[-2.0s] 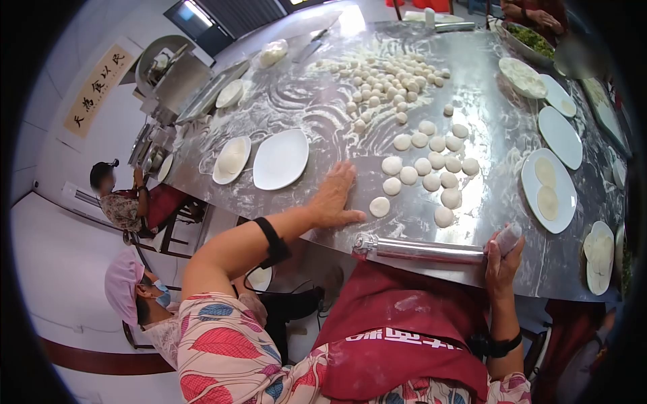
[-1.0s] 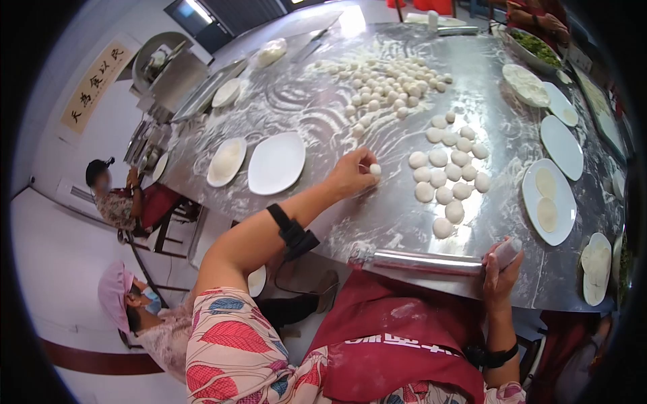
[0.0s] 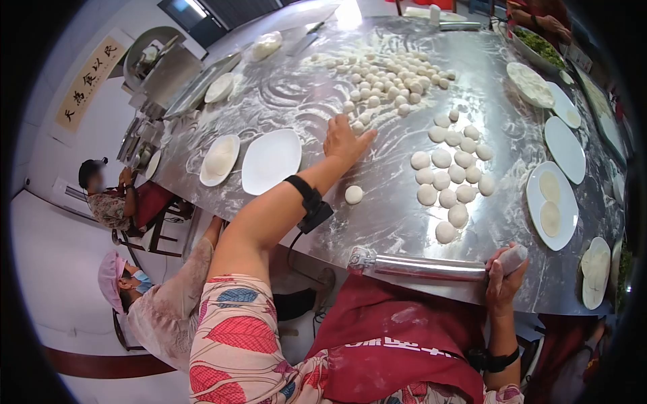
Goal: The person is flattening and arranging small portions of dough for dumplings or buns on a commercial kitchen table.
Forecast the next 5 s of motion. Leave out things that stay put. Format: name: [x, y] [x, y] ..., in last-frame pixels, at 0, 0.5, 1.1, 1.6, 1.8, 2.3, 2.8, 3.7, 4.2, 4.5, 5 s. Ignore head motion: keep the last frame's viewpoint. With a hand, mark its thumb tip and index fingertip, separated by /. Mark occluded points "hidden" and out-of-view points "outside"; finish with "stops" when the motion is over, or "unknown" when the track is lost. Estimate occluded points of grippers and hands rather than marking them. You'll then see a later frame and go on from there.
small dough piece: [358, 127] [342, 164] [379, 156] [408, 151] stops
small dough piece: hidden hidden [364, 119] [356, 134] [329, 192] hidden hidden [395, 184] stops
small dough piece: hidden hidden hidden hidden hidden hidden hidden hidden [335, 167] [338, 169] [323, 208]
small dough piece: hidden hidden hidden hidden hidden hidden hidden hidden [350, 173] [350, 173] [332, 201]
left hand: [371, 134]/[347, 123] [342, 165]/[341, 156] [372, 152]/[348, 123] [358, 136]/[356, 126] [326, 199]/[329, 189] [360, 195]/[333, 154] [383, 176]/[361, 146] [377, 165]/[388, 146] [339, 197]/[323, 173] [343, 174]/[337, 160] [331, 213]/[322, 201]

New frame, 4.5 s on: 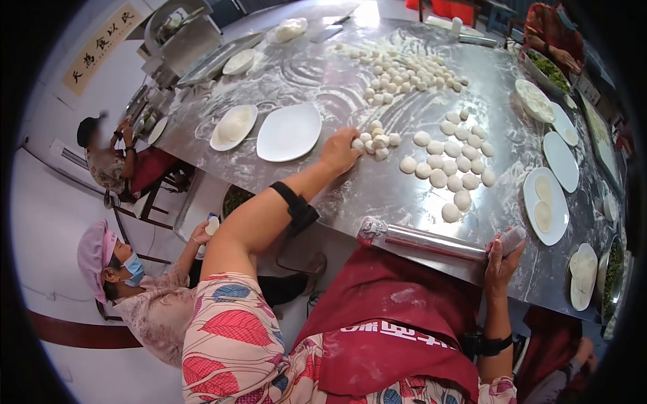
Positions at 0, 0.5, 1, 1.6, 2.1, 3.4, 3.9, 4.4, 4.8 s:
small dough piece: [357, 144] [340, 177] [337, 177] [341, 178] [332, 181] hidden hidden [327, 183] [406, 192]
small dough piece: [370, 147] [351, 171] [355, 174] stops
left hand: [360, 150]/[356, 137] [346, 183]/[340, 171] [343, 182]/[339, 171] [344, 187]/[343, 173] [338, 185]/[334, 171] [368, 190]/[342, 138] [390, 168]/[356, 132] [324, 201]/[323, 166] [365, 159]/[362, 143]

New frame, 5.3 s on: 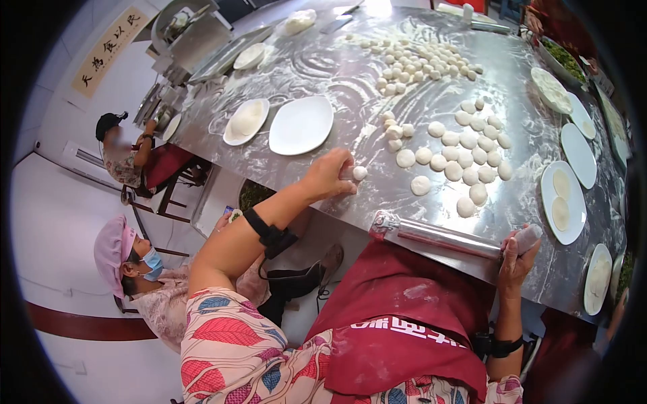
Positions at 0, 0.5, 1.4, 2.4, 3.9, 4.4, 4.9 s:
small dough piece: [360, 173] [373, 178] [396, 189] stops
small dough piece: hidden hidden [367, 134] [377, 149] [374, 167] [395, 168] [395, 168]
small dough piece: hidden hidden hidden [388, 137] [388, 137] [386, 139] [382, 152]
left hand: [355, 188]/[349, 165] [401, 168]/[374, 131] [375, 142]/[370, 129] [381, 156]/[372, 139] [382, 175]/[370, 152] [384, 152]/[384, 142] [389, 176]/[383, 146]

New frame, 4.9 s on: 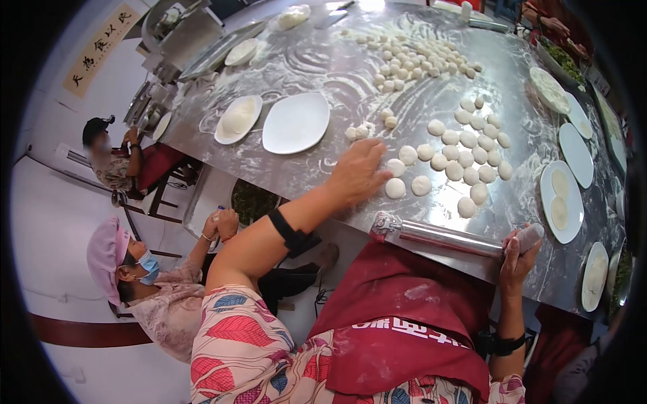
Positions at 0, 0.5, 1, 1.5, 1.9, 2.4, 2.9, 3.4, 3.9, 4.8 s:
small dough piece: [382, 151] [378, 164] [374, 178] stops
small dough piece: [390, 122] [390, 122] [387, 128] [383, 136] [401, 159] [341, 140] [336, 175] stops
small dough piece: [386, 114] [386, 114] [391, 123] [396, 135] [418, 158] [418, 152] [422, 176] [418, 174] hidden hidden
left hand: [390, 176]/[384, 145] [400, 170]/[389, 138] [396, 122]/[392, 112] [381, 124]/[384, 128] [393, 146]/[402, 146] [338, 138]/[340, 121] [348, 181]/[338, 148] [378, 182]/[359, 141] [316, 171]/[318, 163] [355, 164]/[328, 139]
right hand: [516, 237]/[526, 225] [515, 238]/[526, 225] [514, 238]/[525, 224] [529, 244]/[557, 231] [431, 145]/[422, 140] [423, 146]/[422, 141] [414, 182]/[417, 166] [412, 184]/[416, 168] [355, 207]/[347, 189] [485, 235]/[495, 220]

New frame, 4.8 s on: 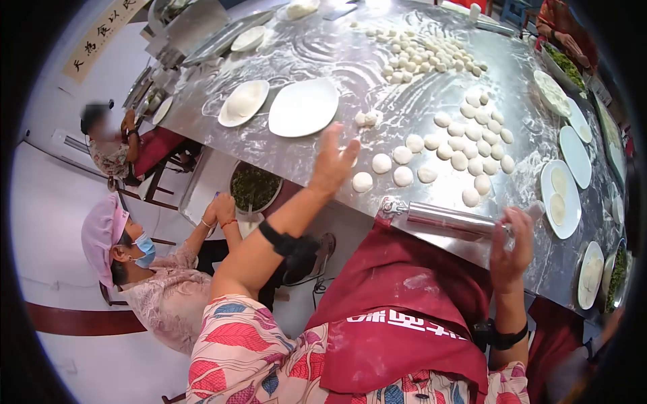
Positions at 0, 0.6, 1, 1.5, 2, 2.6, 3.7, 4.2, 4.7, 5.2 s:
small dough piece: [414, 143] [423, 133] hidden hidden hidden hidden hidden hidden hidden hidden
small dough piece: [403, 176] [420, 173] hidden hidden hidden hidden hidden hidden hidden hidden
small dough piece: [402, 155] [425, 149] hidden hidden hidden hidden hidden hidden hidden hidden
small dough piece: [381, 163] [412, 156] hidden hidden hidden hidden hidden hidden hidden hidden
small dough piece: [362, 182] [403, 161] hidden hidden hidden hidden hidden hidden hidden hidden
small dough piece: [361, 119] [361, 119] [364, 126] [368, 135] [367, 151] [370, 164] [352, 158] stops
small dough piece: [371, 118] [371, 118] [373, 124] [376, 131] [378, 150] [382, 159] [398, 160] [388, 135] [393, 128] [383, 123]
left hand: [365, 148]/[337, 123] [407, 177]/[403, 139] [396, 116]/[396, 99] [371, 141]/[370, 125] [371, 161]/[369, 147] [367, 164]/[373, 164] [356, 164]/[357, 148] [360, 167]/[357, 150] [394, 140]/[387, 120] [381, 130]/[384, 117]
right hand: [491, 220]/[502, 204] [507, 245]/[530, 232] [512, 245]/[525, 236] [507, 247]/[517, 239] [398, 173]/[396, 142] [382, 169]/[379, 156] [398, 173]/[392, 152] [438, 174]/[435, 143] [515, 226]/[546, 210] [510, 230]/[533, 216]

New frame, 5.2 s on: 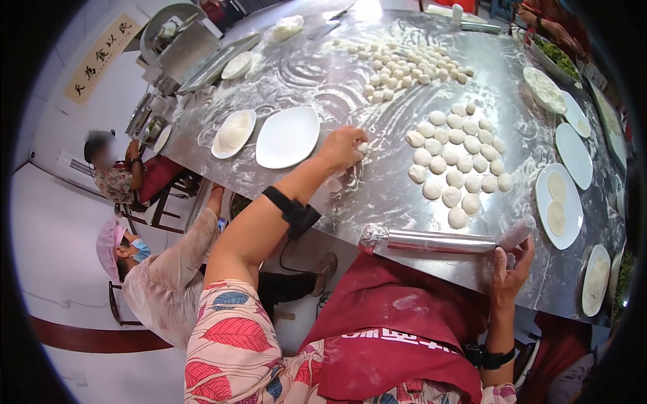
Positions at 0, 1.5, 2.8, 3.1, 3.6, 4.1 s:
small dough piece: [335, 185] [329, 184] [329, 199] [328, 198] [326, 198] hidden
left hand: [361, 155]/[364, 142] [333, 191]/[328, 172] [329, 209]/[328, 183] [332, 208]/[331, 185] [345, 194]/[326, 158] [347, 169]/[326, 150]

